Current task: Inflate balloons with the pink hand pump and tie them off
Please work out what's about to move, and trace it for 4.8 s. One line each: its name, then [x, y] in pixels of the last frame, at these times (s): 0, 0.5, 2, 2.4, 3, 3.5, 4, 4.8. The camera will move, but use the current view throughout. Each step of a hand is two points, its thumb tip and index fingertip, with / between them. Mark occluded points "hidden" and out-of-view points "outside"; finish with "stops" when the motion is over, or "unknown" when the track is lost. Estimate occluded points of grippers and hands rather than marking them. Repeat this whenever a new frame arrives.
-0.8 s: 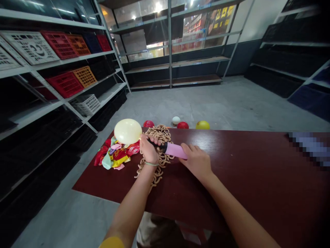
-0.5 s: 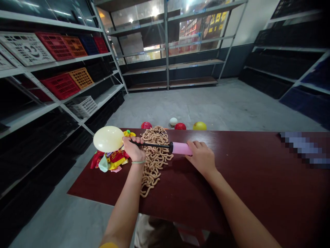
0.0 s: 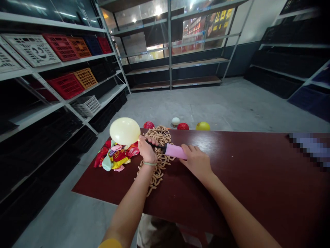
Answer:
pale yellow balloon: [125, 131] [130, 131] [120, 132] [110, 126] [123, 125] [117, 129] [111, 131] [113, 133]
pink hand pump: [172, 150] [174, 150] [174, 151] [180, 148] [174, 151] [176, 151] [181, 148] [176, 149]
left hand: [142, 134]/[145, 139] [147, 134]/[148, 139] [145, 135]/[146, 141] [138, 133]/[137, 138] [149, 133]/[150, 139] [142, 135]/[142, 139] stops
right hand: [183, 157]/[183, 148] [185, 156]/[186, 148] [183, 157]/[184, 149] [191, 154]/[190, 145] [183, 159]/[183, 150] [187, 157]/[187, 150] [193, 153]/[192, 145] [188, 156]/[186, 148]

